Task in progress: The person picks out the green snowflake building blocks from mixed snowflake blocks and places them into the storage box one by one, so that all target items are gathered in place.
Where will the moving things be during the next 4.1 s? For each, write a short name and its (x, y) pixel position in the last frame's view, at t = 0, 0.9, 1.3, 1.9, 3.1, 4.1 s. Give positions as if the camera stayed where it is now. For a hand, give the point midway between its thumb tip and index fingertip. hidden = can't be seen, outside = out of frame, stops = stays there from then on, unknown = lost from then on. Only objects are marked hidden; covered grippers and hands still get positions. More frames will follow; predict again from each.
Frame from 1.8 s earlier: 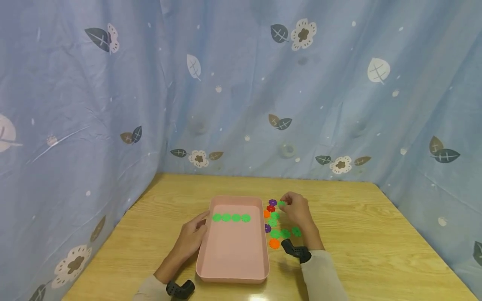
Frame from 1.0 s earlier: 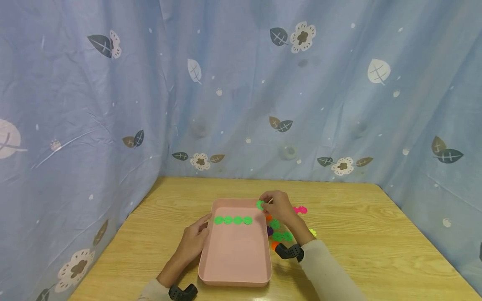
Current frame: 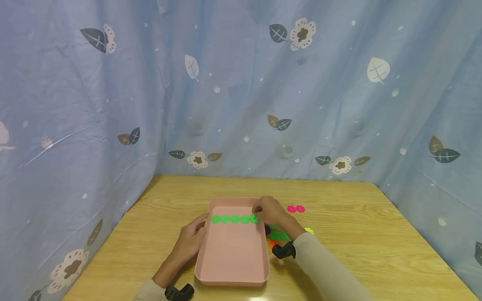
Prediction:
green snowflake block: (275, 217) (275, 217) (275, 217) (275, 217) (275, 216) (269, 208)
right hand: (255, 216) (261, 206) (272, 207) (275, 216) (277, 218) (271, 209)

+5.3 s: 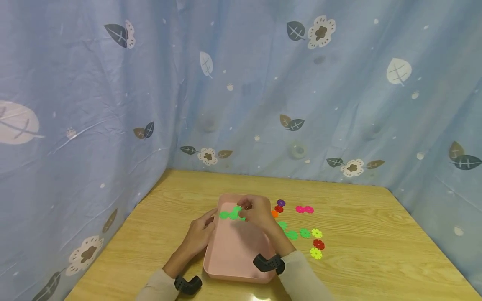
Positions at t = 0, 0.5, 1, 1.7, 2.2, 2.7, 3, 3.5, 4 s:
green snowflake block: (237, 211) (230, 217) (226, 223) stops
right hand: (239, 211) (233, 218) (228, 225) (227, 223) (236, 218) (258, 206) (275, 212) (284, 221) (284, 228)

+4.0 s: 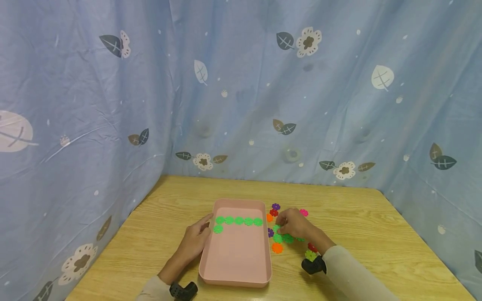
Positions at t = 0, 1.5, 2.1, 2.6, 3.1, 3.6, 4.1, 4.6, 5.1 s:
green snowflake block: (277, 229) (275, 214) (266, 210) (255, 212) (241, 219) (233, 226) (229, 229) stops
right hand: (279, 231) (277, 212) (267, 209) (256, 212) (242, 217) (237, 225) (234, 227) (234, 226) (243, 215)

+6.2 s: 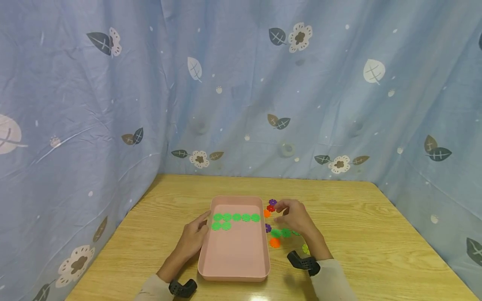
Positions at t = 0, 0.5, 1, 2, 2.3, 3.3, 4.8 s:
green snowflake block: (276, 233) (276, 233) (274, 227) (266, 211) (254, 211) (239, 226) (237, 226)
right hand: (276, 216) (275, 234) (276, 231) (266, 210) (255, 210) (242, 222) (250, 211)

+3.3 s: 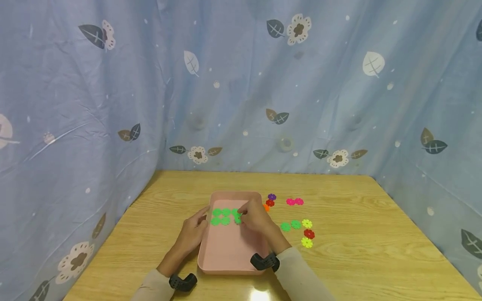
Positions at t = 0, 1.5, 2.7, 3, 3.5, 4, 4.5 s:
green snowflake block: (285, 227) (285, 227) (285, 227) (283, 225) (283, 224) (277, 213) (264, 206)
right hand: (240, 216) (248, 204) (285, 230) (286, 230) (286, 224) (280, 211) (266, 206)

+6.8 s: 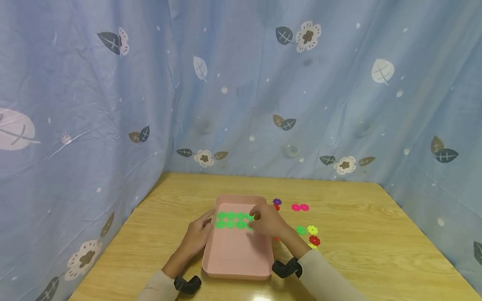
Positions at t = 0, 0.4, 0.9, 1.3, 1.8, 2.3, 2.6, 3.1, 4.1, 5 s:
green snowflake block: (301, 231) (301, 231) (301, 231) (301, 231) (301, 231) (298, 228) (296, 227) (291, 217) (271, 216) hidden
right hand: (251, 222) (263, 210) (278, 205) (289, 210) (299, 226) (300, 232) (298, 231) (293, 220) (272, 214) unknown

